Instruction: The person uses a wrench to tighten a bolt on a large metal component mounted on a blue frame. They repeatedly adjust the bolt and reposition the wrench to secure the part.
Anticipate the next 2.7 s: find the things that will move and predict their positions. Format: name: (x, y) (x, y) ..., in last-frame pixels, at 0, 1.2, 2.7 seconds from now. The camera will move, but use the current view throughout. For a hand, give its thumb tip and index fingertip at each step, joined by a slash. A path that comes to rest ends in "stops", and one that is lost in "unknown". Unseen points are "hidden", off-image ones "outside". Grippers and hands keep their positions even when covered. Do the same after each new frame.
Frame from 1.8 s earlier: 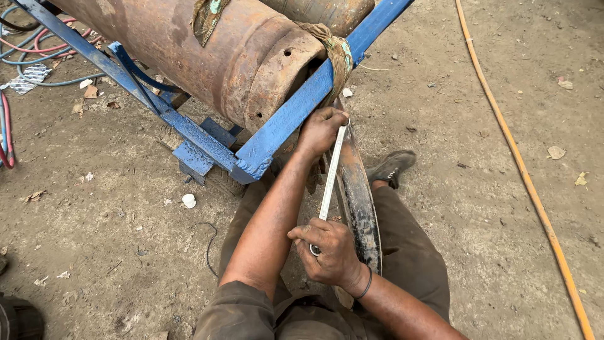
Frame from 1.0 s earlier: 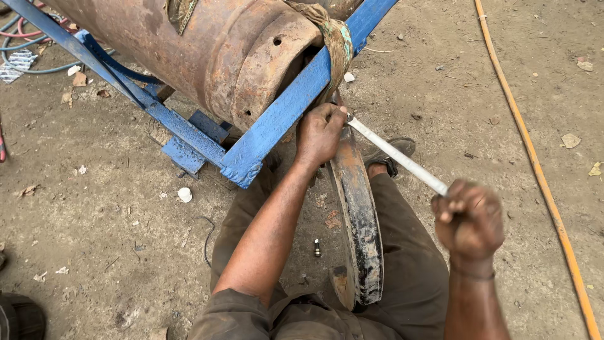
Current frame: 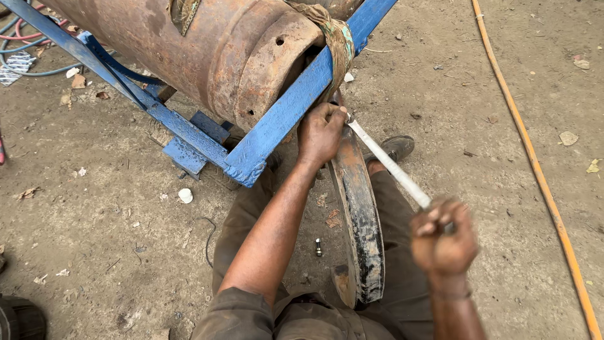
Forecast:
silver ring wrench: (398, 174) (422, 149) (400, 168)
curved rusty metal bracket: (359, 203) (358, 205) (343, 204)
right hand: (474, 193)/(454, 214) (517, 169)/(489, 174) (519, 196)/(479, 219)

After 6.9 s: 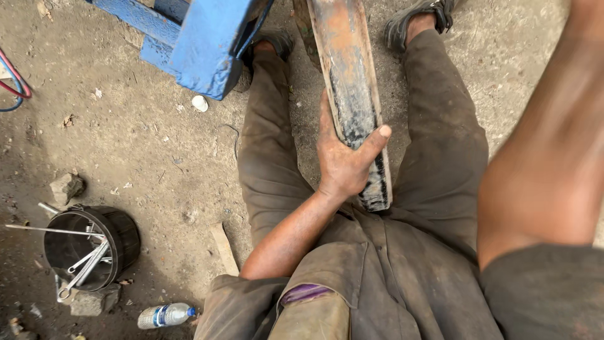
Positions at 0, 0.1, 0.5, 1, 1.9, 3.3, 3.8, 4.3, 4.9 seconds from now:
silver ring wrench: hidden hidden outside outside outside (442, 9) (457, 26) outside outside
curved rusty metal bracket: (352, 94) (351, 96) (340, 91) (342, 93) (338, 99) (361, 93) hidden hidden (361, 131)
left hand: (387, 133)/(331, 90) (388, 134)/(334, 90) (374, 134)/(316, 92) (375, 128)/(318, 86) outside outside unknown

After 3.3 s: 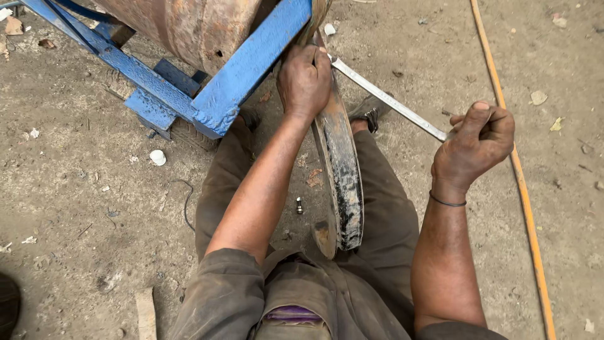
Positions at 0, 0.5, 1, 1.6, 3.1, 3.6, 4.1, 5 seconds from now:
silver ring wrench: (398, 107) (405, 119) (415, 109) (410, 40) (367, 34) (353, 19) (331, 36) (399, 57)
curved rusty metal bracket: (340, 151) hidden hidden (345, 170) (353, 157) (341, 155) (327, 140) (334, 151)
dark worn bolt with nut: (329, 59) hidden hidden hidden hidden hidden (316, 55) (327, 54)
right hand: (483, 104)/(475, 117) (487, 115)/(476, 125) (502, 106)/(486, 114) outside (364, 22)/(360, 22) (346, 7)/(343, 4) (340, 10)/(341, 18) (386, 48)/(373, 51)

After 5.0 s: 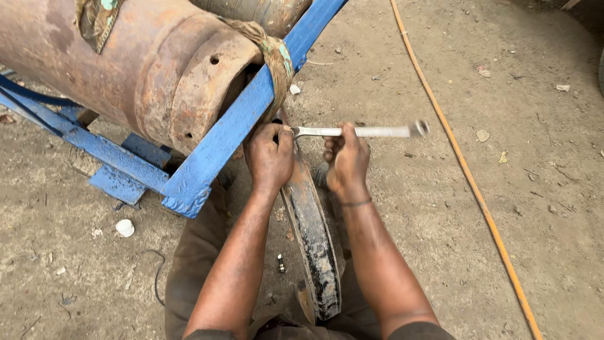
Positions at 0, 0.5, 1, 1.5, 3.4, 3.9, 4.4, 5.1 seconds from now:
silver ring wrench: (359, 131) (315, 74) (355, 155) (352, 157) (337, 211) (296, 234) (297, 229) (303, 238)
left hand: (286, 130)/(287, 134) (297, 140)/(287, 131) stops
right hand: (346, 125)/(335, 126) (302, 90)/(294, 93) (339, 169)/(331, 167) (336, 176)/(328, 174) (339, 195)/(336, 201) (313, 239)/(311, 244) (311, 242)/(312, 246) (324, 254)/(331, 256)

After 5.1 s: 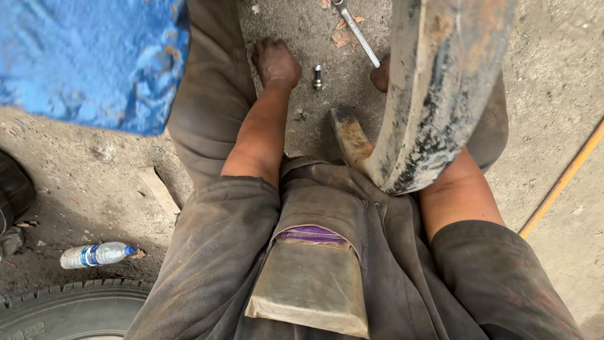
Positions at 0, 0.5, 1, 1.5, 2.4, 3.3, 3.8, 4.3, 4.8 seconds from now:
silver ring wrench: (363, 42) (365, 46) (350, 43) stops
black bolt with shiny nut: (318, 77) (330, 72) (344, 67) (335, 62) (334, 65) (333, 68) (336, 67) (338, 71) (341, 70)
left hand: (292, 60)/(282, 48) (317, 88)/(325, 81) (333, 69)/(333, 59) (326, 47)/(319, 66) (322, 51)/(320, 71) (322, 53)/(319, 74) (324, 56)/(326, 78) stops
right hand: (384, 73)/(391, 76) (375, 79)/(381, 77) (353, 60)/(350, 72) (348, 63)/(347, 61) (347, 68)/(347, 61) (347, 70)/(347, 66) (351, 70)/(349, 66) (354, 70)/(352, 65) (355, 67)/(354, 66)

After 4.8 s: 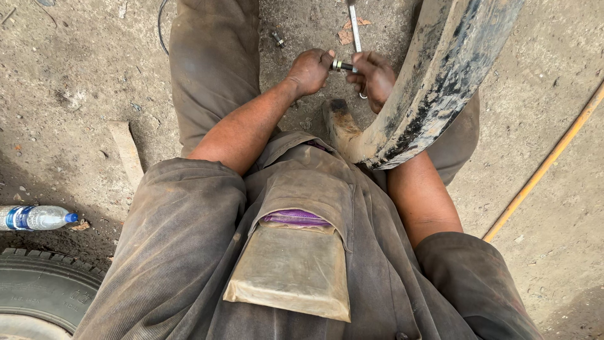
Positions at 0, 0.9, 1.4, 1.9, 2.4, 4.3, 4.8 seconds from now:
silver ring wrench: (358, 43) (358, 43) (358, 43) hidden hidden (364, 63) hidden
black bolt with shiny nut: (342, 66) (344, 64) outside hidden hidden hidden hidden
left hand: (332, 52)/(327, 71) (340, 54)/(340, 63) outside outside outside unknown
right hand: (356, 64)/(355, 64) (342, 68)/(345, 60) (364, 59)/(365, 45) (363, 58)/(362, 46) (363, 59)/(361, 49) (372, 48)/(365, 45) (379, 49)/(371, 45)

